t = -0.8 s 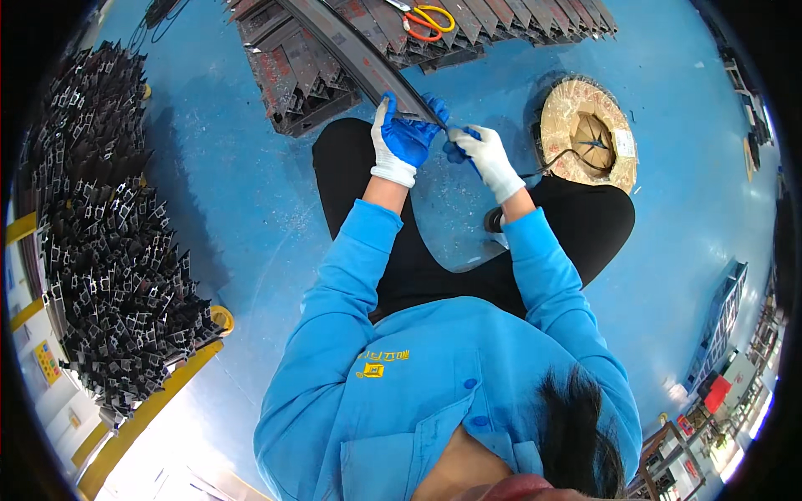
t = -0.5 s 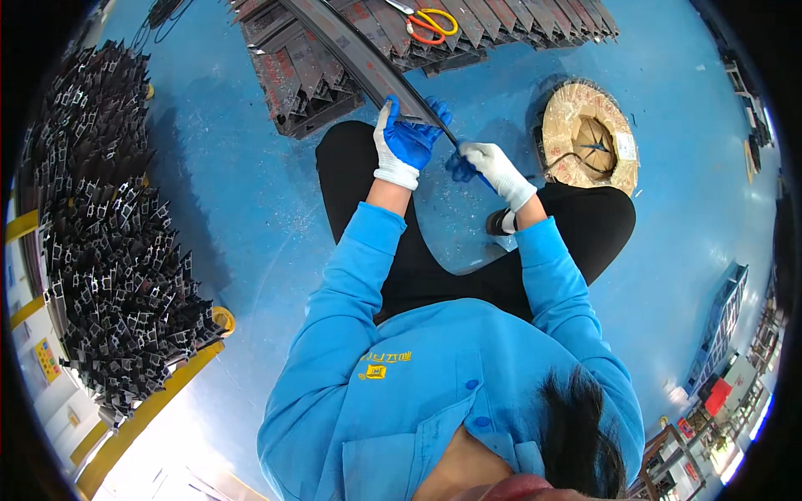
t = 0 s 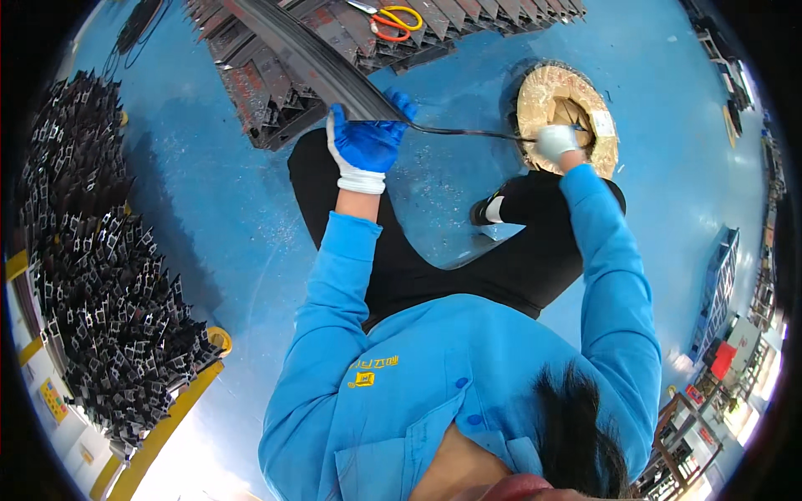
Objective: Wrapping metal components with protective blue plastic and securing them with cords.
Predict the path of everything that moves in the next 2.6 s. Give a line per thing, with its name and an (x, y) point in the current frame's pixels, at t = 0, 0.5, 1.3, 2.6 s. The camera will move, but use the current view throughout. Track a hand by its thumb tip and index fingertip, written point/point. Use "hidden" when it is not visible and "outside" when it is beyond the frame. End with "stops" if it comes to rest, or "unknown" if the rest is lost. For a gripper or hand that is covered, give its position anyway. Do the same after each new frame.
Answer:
black rubber cord: (501, 135) (619, 120) (467, 162) (489, 151)
left hand: (338, 106)/(376, 84) (342, 98)/(379, 77) (359, 100)/(390, 88) (352, 102)/(384, 88)

